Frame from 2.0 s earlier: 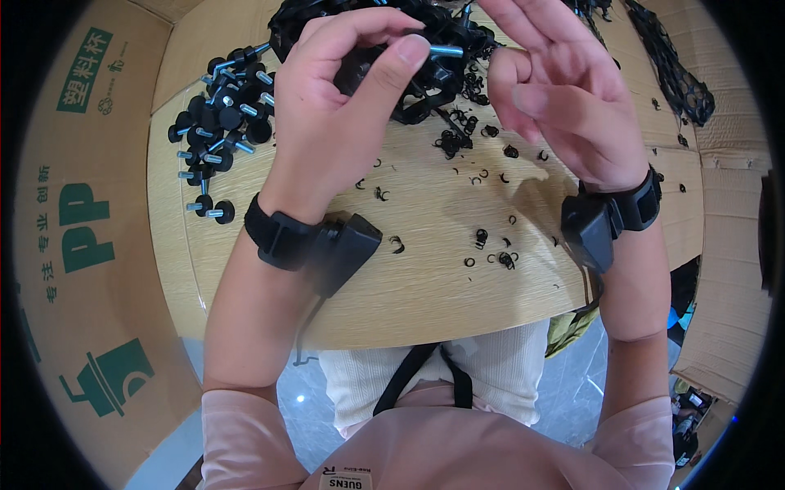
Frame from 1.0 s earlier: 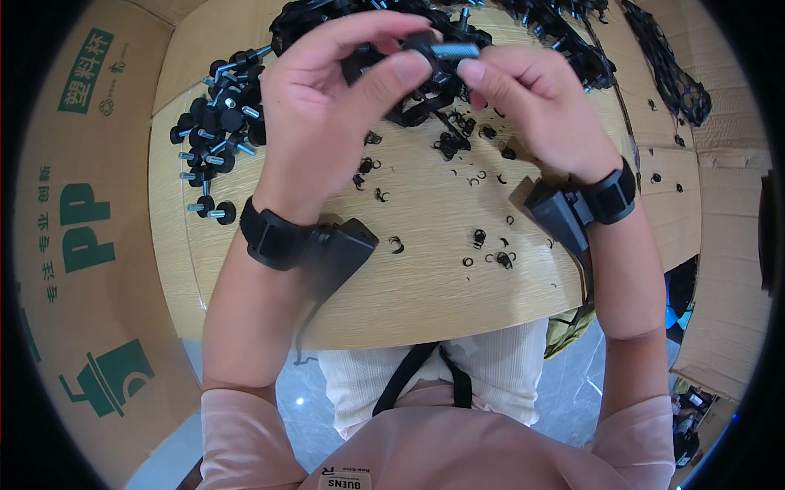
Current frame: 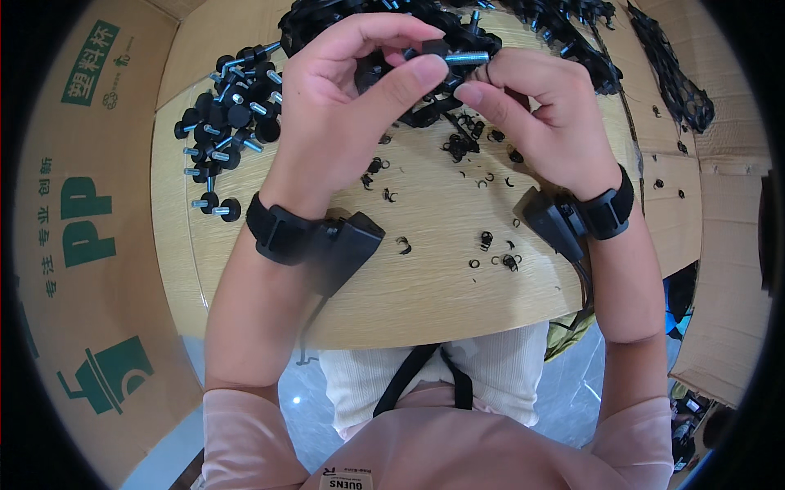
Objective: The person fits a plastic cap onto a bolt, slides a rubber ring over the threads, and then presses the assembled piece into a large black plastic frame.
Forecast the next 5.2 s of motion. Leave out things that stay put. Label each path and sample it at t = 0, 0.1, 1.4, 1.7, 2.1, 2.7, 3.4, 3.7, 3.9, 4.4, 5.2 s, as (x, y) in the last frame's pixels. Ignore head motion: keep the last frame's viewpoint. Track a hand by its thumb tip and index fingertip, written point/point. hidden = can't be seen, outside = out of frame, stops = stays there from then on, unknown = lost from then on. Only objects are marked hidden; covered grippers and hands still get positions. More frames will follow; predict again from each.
black rubber-capped bolt: hidden hidden hidden hidden hidden (466, 78) (464, 98) (457, 93) (457, 88) (457, 105) (454, 76)
left hand: (421, 63)/(426, 34) (428, 72)/(424, 29) (274, 61)/(279, 49) (267, 62)/(265, 44) (312, 34)/(317, 1) (408, 97)/(417, 68) (450, 123)/(461, 79) (433, 111)/(449, 70) (436, 107)/(454, 65) (436, 116)/(468, 86) (444, 98)/(452, 54)
right hand: (472, 93)/(471, 80) (469, 85)/(461, 78) (503, 58)/(512, 61) (508, 63)/(534, 65) (497, 66)/(500, 49) (481, 65)/(492, 74) (481, 58)/(473, 92) (479, 93)/(468, 79) (481, 101)/(471, 79) (486, 102)/(482, 105) (501, 56)/(491, 51)

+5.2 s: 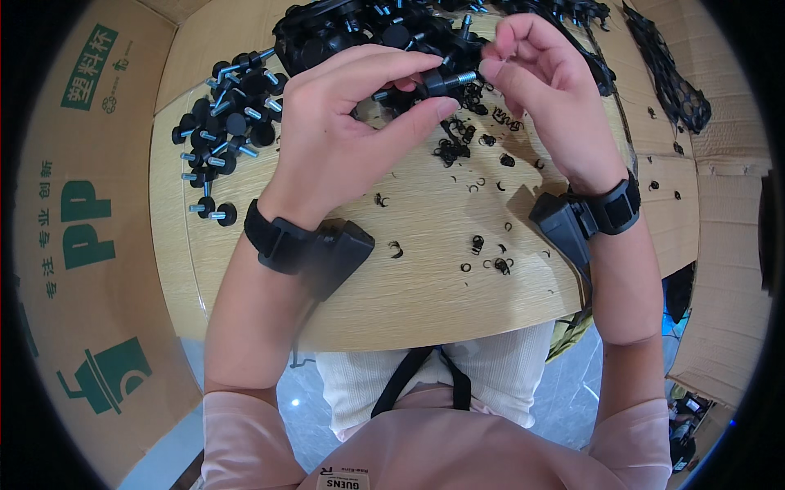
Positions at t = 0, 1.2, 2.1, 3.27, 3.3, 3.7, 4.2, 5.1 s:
black rubber-capped bolt: (443, 82) (458, 108) (465, 123) (364, 30) (347, 30) (331, 36) (319, 22) (444, 70)
left hand: (433, 105)/(441, 60) (442, 131)/(454, 86) (438, 136)/(458, 96) (370, 53)/(370, 23) (362, 51)/(360, 23) (334, 39)/(340, 24) (302, 33)/(324, 20) (421, 85)/(428, 52)
right hand: (490, 61)/(480, 57) (485, 97)/(466, 99) (477, 98)/(468, 116) (496, 90)/(489, 98) (495, 105)/(489, 116) (516, 100)/(513, 107) (565, 31)/(563, 33) (464, 99)/(453, 86)

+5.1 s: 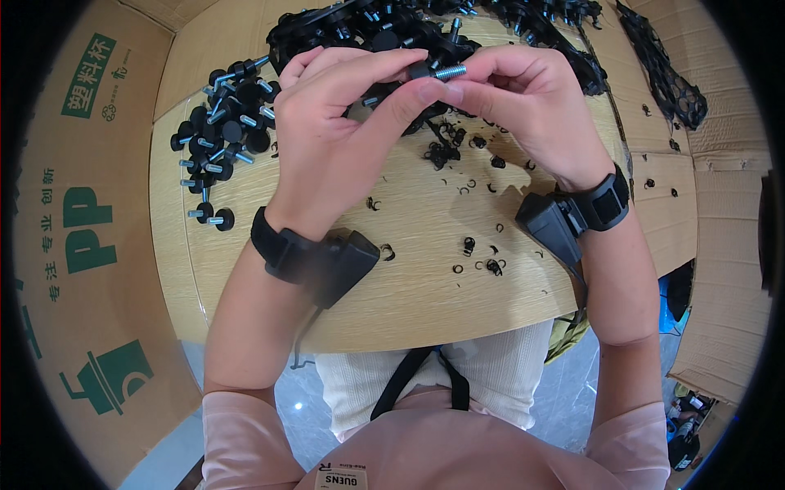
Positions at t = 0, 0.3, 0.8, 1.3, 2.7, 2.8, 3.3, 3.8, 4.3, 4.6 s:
black rubber-capped bolt: (432, 73) (456, 104) (457, 111) (459, 112) (445, 103) (441, 93) (447, 103) (446, 108) (236, 74) (251, 73)
thin black rubber ring: hidden hidden hidden (445, 65) (456, 88) (455, 79) (458, 71) (463, 42) hidden hidden
left hand: (410, 90)/(415, 57) (431, 114)/(443, 76) (431, 128)/(443, 85) (434, 142)/(442, 90) (427, 131)/(432, 85) (422, 123)/(426, 82) (428, 126)/(433, 88) (427, 127)/(428, 89) (249, 70)/(241, 64) (271, 69)/(259, 67)
right hand: (452, 102)/(442, 89) (490, 62)/(483, 62) (479, 73)/(469, 60) (471, 78)/(454, 66) (468, 92)/(455, 84) (467, 87)/(448, 80) (478, 61)/(463, 61) (490, 50)/(468, 43) (454, 87)/(453, 66) (411, 134)/(380, 89)

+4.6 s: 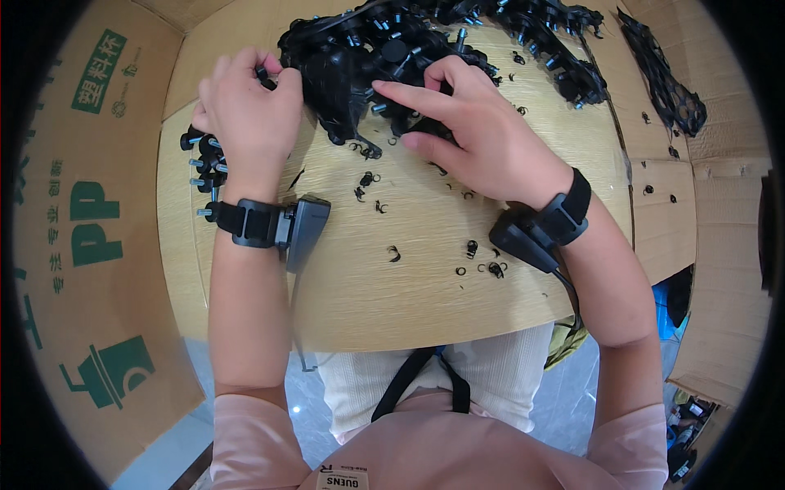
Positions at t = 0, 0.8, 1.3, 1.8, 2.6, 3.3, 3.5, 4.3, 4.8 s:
black rubber-capped bolt: hidden hidden hidden hidden hidden hidden (495, 59) (429, 95) (437, 95)
left hand: (283, 73)/(271, 71) (393, 105)/(411, 82) (391, 110)/(412, 81) (393, 110)/(411, 90) (402, 123)/(405, 113) (401, 124)/(410, 109) (396, 125)/(404, 109) (413, 111)/(414, 75) (420, 117)/(421, 78)
right hand: (418, 140)/(389, 97) (428, 99)/(445, 98) (431, 98)/(444, 99) (447, 100)/(452, 96) (441, 96)/(453, 100) (443, 97)/(460, 106) (491, 67)/(510, 86) (446, 106)/(440, 81) (462, 104)/(448, 86)

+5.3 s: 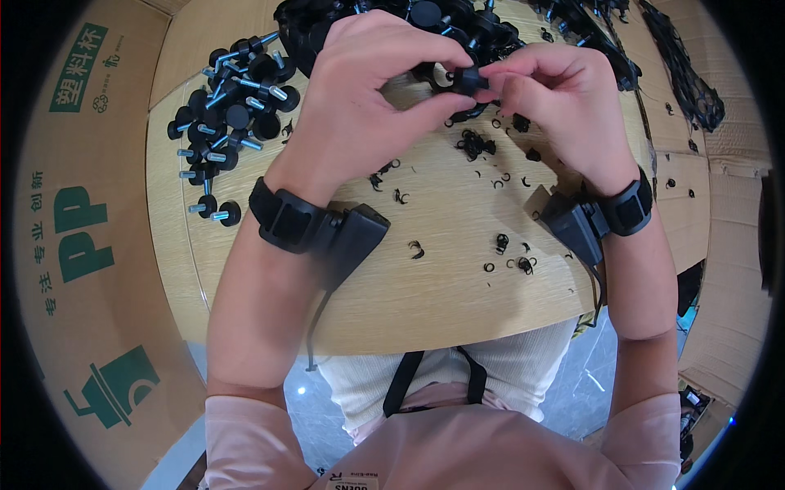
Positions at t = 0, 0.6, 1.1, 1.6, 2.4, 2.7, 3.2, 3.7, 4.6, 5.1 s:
left hand: (454, 99)/(461, 60) (457, 98)/(462, 55) (454, 106)/(472, 70) (450, 95)/(471, 67) (450, 99)/(464, 59) (447, 95)/(468, 58) (456, 101)/(462, 68) (444, 99)/(457, 62) (453, 87)/(439, 55) (463, 108)/(462, 70)
right hand: (498, 83)/(484, 75) (508, 82)/(481, 68) (509, 91)/(493, 91) (510, 78)/(485, 78) (502, 86)/(483, 69) (500, 90)/(486, 74) (498, 90)/(489, 79) (498, 83)/(496, 87) (497, 87)/(483, 69) (506, 86)/(494, 89)

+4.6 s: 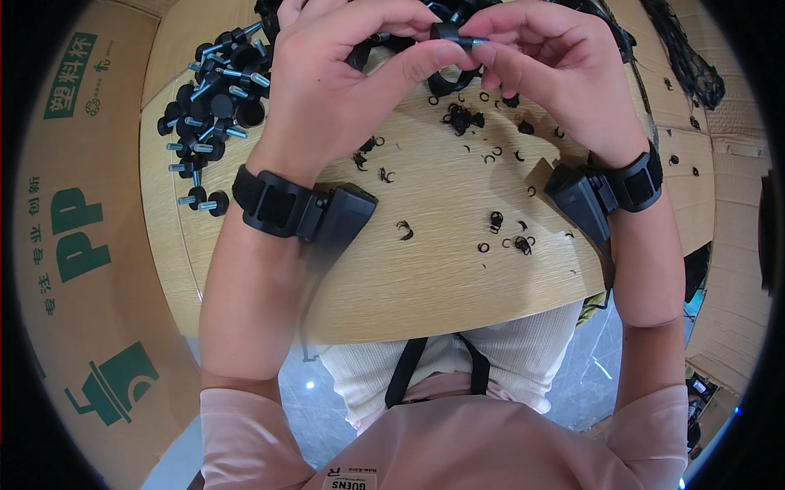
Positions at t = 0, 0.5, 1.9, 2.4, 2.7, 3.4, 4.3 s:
black rubber-capped bolt: (451, 37) (460, 57) (462, 33) (438, 16) (417, 1) (418, 3) (440, 16)
left hand: (434, 60)/(417, 28) (446, 80)/(441, 41) (432, 47)/(432, 8) (418, 26)/outside (410, 24)/outside (417, 28)/outside (437, 50)/(430, 3)
right hand: (481, 57)/(465, 40) (491, 56)/(478, 60) (526, 2)/(504, 1) outside/(528, 7) (572, 65)/(555, 85) (499, 45)/(492, 47) (517, 86)/(474, 64)

